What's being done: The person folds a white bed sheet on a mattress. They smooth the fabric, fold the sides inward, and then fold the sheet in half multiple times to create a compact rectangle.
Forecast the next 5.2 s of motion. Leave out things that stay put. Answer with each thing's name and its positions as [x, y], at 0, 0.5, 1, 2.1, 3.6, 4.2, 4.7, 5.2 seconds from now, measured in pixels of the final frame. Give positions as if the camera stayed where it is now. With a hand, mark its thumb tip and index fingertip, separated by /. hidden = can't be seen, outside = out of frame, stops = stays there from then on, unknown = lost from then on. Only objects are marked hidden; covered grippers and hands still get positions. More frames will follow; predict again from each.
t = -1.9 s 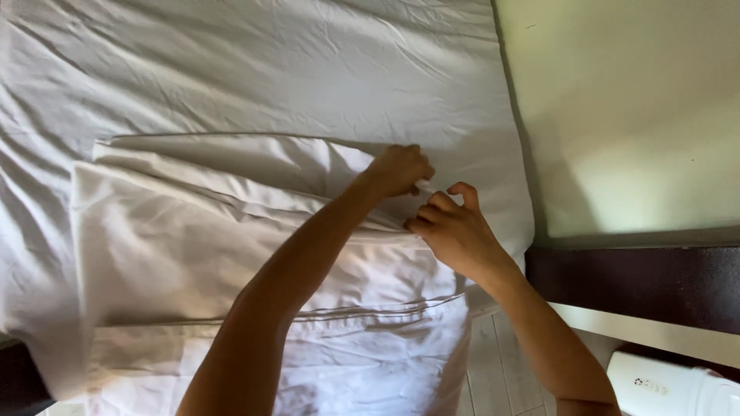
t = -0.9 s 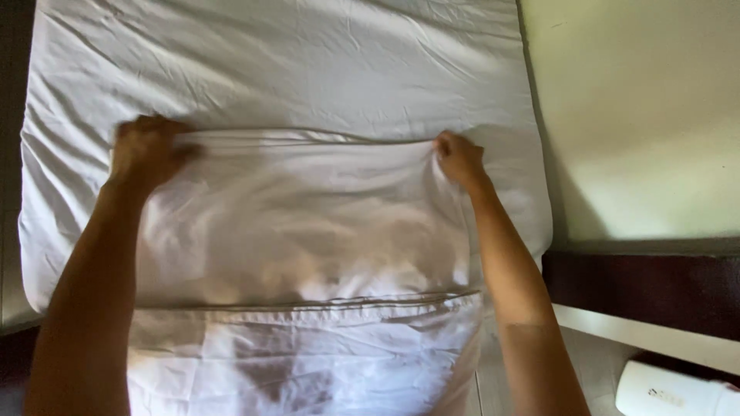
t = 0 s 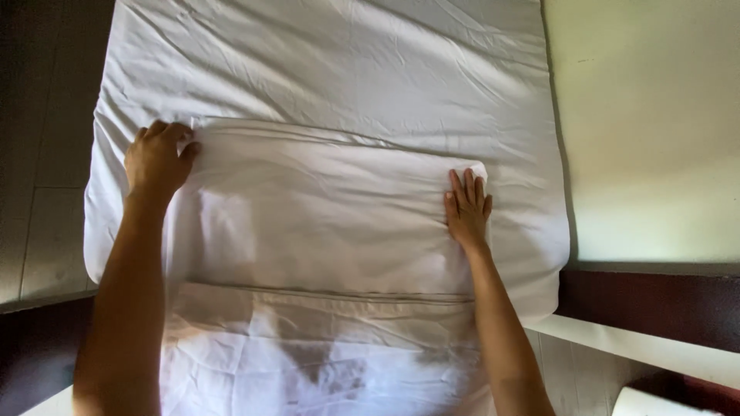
white folded bed sheet: [324, 272] [329, 275] [336, 278] [341, 389] [349, 257] [333, 250] [335, 248] [348, 257]
left hand: [198, 146]/[193, 136] [191, 142]/[178, 139] [199, 136]/[185, 115] outside [192, 129]/[166, 116] [307, 190]/[294, 169] [295, 207]/[282, 172] [189, 353]/[154, 347]
right hand: [449, 195]/[453, 172] [450, 194]/[454, 172] [465, 190]/[471, 170] outside [516, 171]/[520, 163] [431, 194]/[448, 170] [421, 212]/[424, 190] [498, 337]/[495, 326]

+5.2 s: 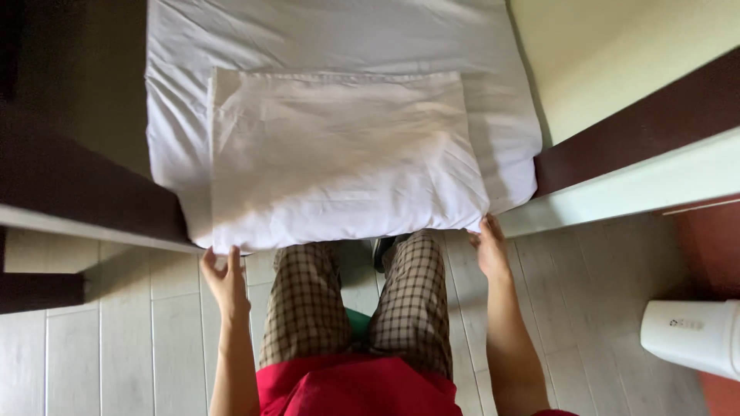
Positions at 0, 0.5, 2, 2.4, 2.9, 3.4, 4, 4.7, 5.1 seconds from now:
white folded bed sheet: [345, 159] [349, 166] [338, 169] [421, 181] [441, 119] outside [359, 198] [352, 206] [352, 204]
left hand: [233, 245]/[207, 246] [231, 242]/[215, 245] [257, 159]/[259, 114] [281, 163]/[269, 134] [254, 25]/outside outside [276, 312]/[289, 289] [288, 210]/[278, 212] [326, 192]/[317, 178]
right hand: [483, 215]/[481, 210] [484, 210]/[490, 211] [336, 189]/[308, 182] [597, 165]/[552, 141] outside outside [478, 298]/[468, 285] [385, 207]/[387, 182] [348, 205]/[351, 177]

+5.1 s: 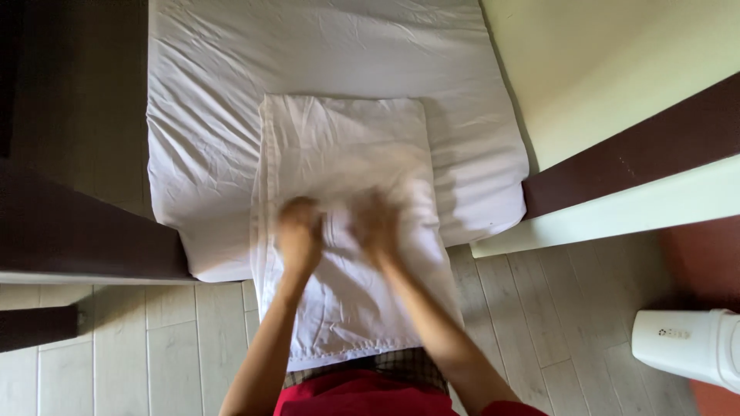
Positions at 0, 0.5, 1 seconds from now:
left hand: [325, 215]/[315, 202] [296, 245]/[274, 221] [283, 301]/[270, 308]
right hand: [346, 227]/[348, 200] [293, 186]/[290, 159] [352, 259]/[344, 237]

